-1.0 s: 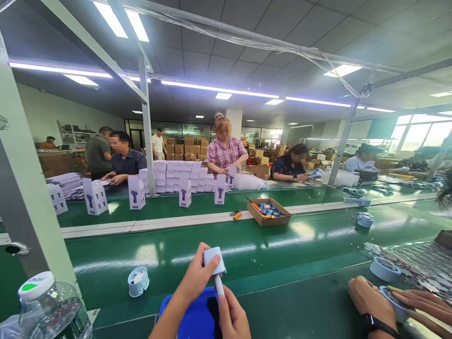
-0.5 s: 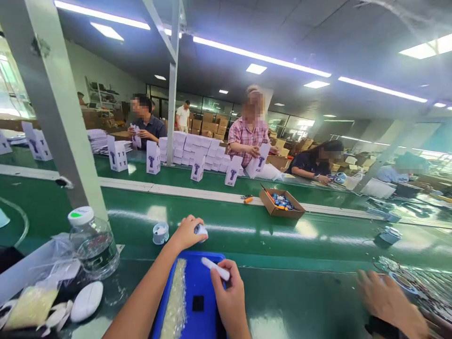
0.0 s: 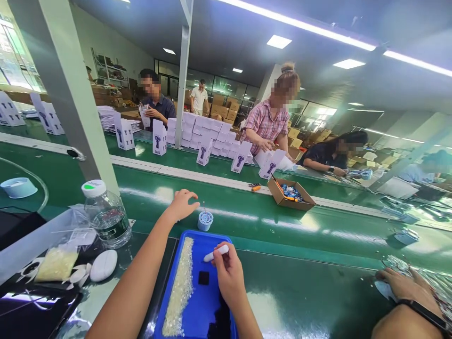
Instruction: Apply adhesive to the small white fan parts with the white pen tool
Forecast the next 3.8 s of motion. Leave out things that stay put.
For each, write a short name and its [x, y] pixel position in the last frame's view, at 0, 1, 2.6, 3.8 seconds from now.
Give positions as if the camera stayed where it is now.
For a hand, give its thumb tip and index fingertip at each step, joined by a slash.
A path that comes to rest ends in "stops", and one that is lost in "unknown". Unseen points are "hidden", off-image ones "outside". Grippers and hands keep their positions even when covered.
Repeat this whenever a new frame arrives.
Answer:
white pen tool: [216, 252] [231, 252] [237, 247] [242, 245]
round bluish-white fan part: [178, 208] [191, 203] [214, 208] [226, 218]
left hand: [198, 204]/[197, 200] [196, 206]/[195, 196] [215, 198]/[213, 198] [230, 209]/[221, 212]
right hand: [216, 251]/[215, 251] [230, 249]/[228, 252] [242, 250]/[239, 243] [244, 247]/[241, 239]

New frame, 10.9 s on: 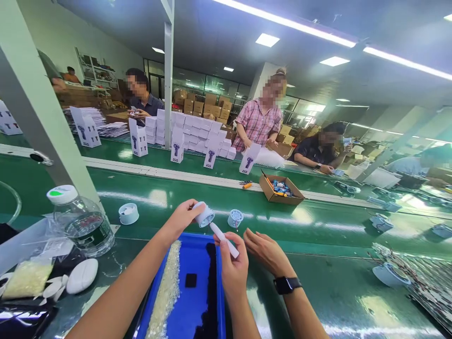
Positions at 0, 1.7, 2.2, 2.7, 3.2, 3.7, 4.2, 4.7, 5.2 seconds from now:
white pen tool: [225, 240] [210, 258] [211, 254] [211, 250] [211, 246] [195, 254] [198, 257] [218, 253] [218, 254]
round bluish-white fan part: [204, 216] [239, 226] [199, 215] [198, 206] [190, 220] [189, 226] stops
round bluish-white fan part: [129, 214] [129, 214] [129, 214] [129, 214] [129, 214] [153, 215] [174, 216] [171, 207] [172, 207]
left hand: [207, 204]/[201, 211] [213, 208]/[199, 229] [221, 213]/[213, 231] [212, 206]/[207, 205] [198, 227]/[203, 215] [186, 220]/[186, 212] [184, 225]/[185, 215] [187, 205]/[186, 198] [189, 206]/[188, 198]
right hand: [223, 241]/[224, 237] [212, 251]/[196, 260] unknown

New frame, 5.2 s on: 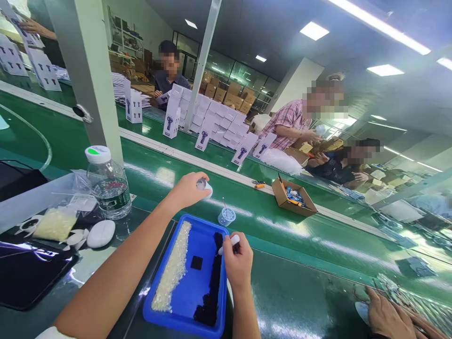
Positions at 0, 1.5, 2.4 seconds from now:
white pen tool: [230, 244] [241, 235] [243, 234]
round bluish-white fan part: [204, 188] [233, 196] [262, 208]
left hand: [209, 191]/[208, 183] [217, 186]/[215, 189] [229, 194]/[222, 200]
right hand: [227, 235]/[228, 246] [244, 240]/[243, 237] [245, 236]/[243, 232]

